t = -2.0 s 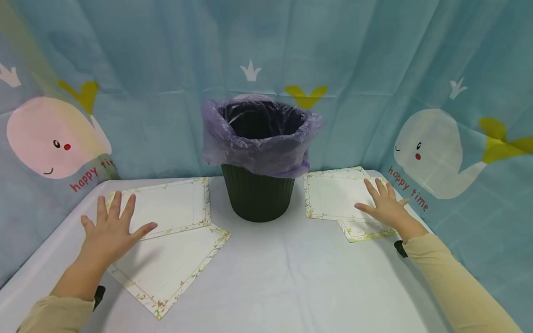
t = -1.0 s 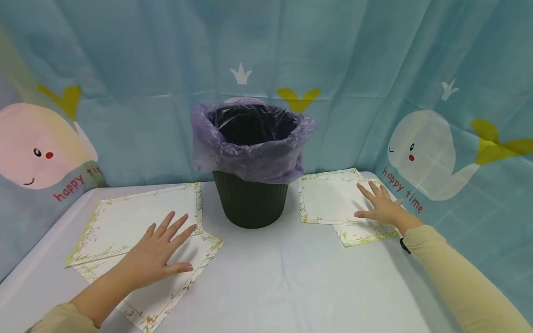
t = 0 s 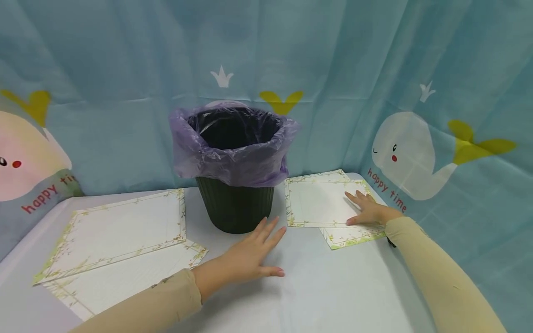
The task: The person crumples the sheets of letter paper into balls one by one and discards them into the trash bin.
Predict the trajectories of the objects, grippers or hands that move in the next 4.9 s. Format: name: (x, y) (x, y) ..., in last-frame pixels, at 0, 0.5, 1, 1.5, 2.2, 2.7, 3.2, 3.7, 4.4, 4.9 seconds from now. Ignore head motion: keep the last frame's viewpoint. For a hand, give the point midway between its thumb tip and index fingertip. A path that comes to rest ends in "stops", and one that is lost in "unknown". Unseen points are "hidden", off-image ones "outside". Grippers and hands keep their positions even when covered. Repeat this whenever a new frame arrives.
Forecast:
floral-bordered letter paper: (325, 203) (325, 203) (325, 201) (325, 202) (315, 205) (323, 215) (309, 224) (280, 231) (275, 232) (286, 214)
left hand: (280, 251) (302, 226) (305, 215) (305, 216) (303, 215) (311, 215) (299, 214) (274, 215) (267, 204) (266, 206)
right hand: (342, 208) (342, 211) (342, 211) (341, 210) (342, 211) (354, 217) (332, 219) (285, 218) (268, 230) (288, 213)

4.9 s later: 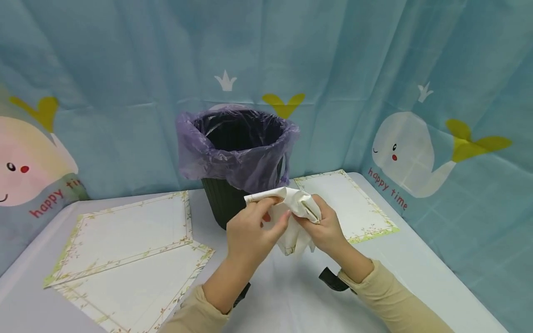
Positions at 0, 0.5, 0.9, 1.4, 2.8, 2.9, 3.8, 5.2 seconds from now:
floral-bordered letter paper: (291, 213) (277, 221) (253, 205) (266, 200) (261, 199) (261, 199) (252, 210) (247, 206)
left hand: (273, 205) (269, 202) (228, 194) (238, 190) (249, 194) (248, 193) (234, 193) (230, 194)
right hand: (294, 212) (271, 216) (250, 208) (274, 192) (259, 195) (259, 194) (242, 216) (239, 212)

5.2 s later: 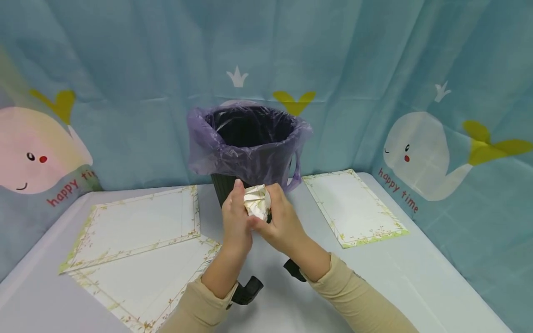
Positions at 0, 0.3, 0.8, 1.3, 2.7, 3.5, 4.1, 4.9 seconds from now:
floral-bordered letter paper: (257, 203) (258, 204) (263, 204) (268, 203) (273, 206) (269, 193) (269, 206) (274, 208)
left hand: (239, 190) (242, 193) (255, 193) (252, 201) (263, 200) (260, 191) (258, 198) (264, 207)
right hand: (249, 208) (256, 208) (265, 202) (260, 206) (274, 200) (265, 195) (266, 202) (264, 208)

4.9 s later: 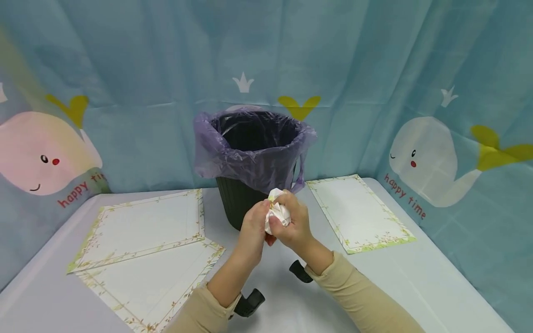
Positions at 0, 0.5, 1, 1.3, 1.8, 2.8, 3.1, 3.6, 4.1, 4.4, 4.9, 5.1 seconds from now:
floral-bordered letter paper: (277, 211) (277, 207) (279, 213) (278, 210) (299, 201) (315, 192) (319, 184) (318, 179) (316, 173) (315, 151) (301, 108) (294, 100)
left hand: (268, 210) (264, 205) (266, 210) (257, 202) (186, 148) (201, 176) (185, 159) (185, 119) (195, 126) unknown
right hand: (267, 210) (268, 201) (270, 212) (273, 208) (295, 196) (313, 187) (316, 179) (316, 175) (315, 167) (315, 146) (298, 97) (291, 87)

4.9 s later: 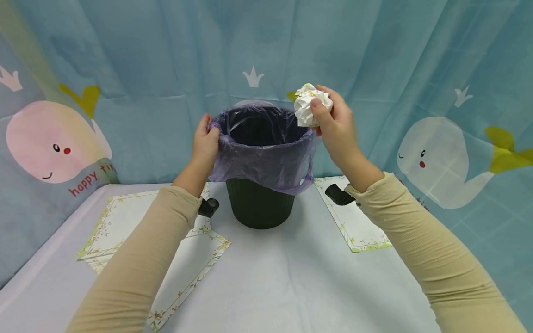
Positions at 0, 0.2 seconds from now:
floral-bordered letter paper: (311, 105) (305, 96)
right hand: (310, 93) (303, 82)

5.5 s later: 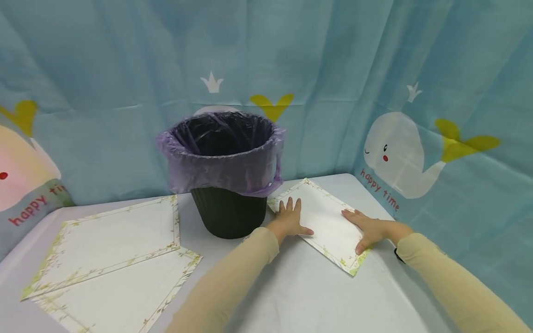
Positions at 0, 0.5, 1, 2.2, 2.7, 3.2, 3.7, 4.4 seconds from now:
floral-bordered letter paper: (325, 222) (319, 225) (304, 214) (276, 234) (253, 232) (236, 236) (235, 238) (229, 225)
left hand: (301, 218) (300, 223) (294, 208) (266, 217) (244, 214) (225, 219) (231, 219) (212, 213)
right hand: (345, 234) (340, 234) (313, 241) (278, 220) (261, 225) (238, 241) (239, 235) (235, 221)

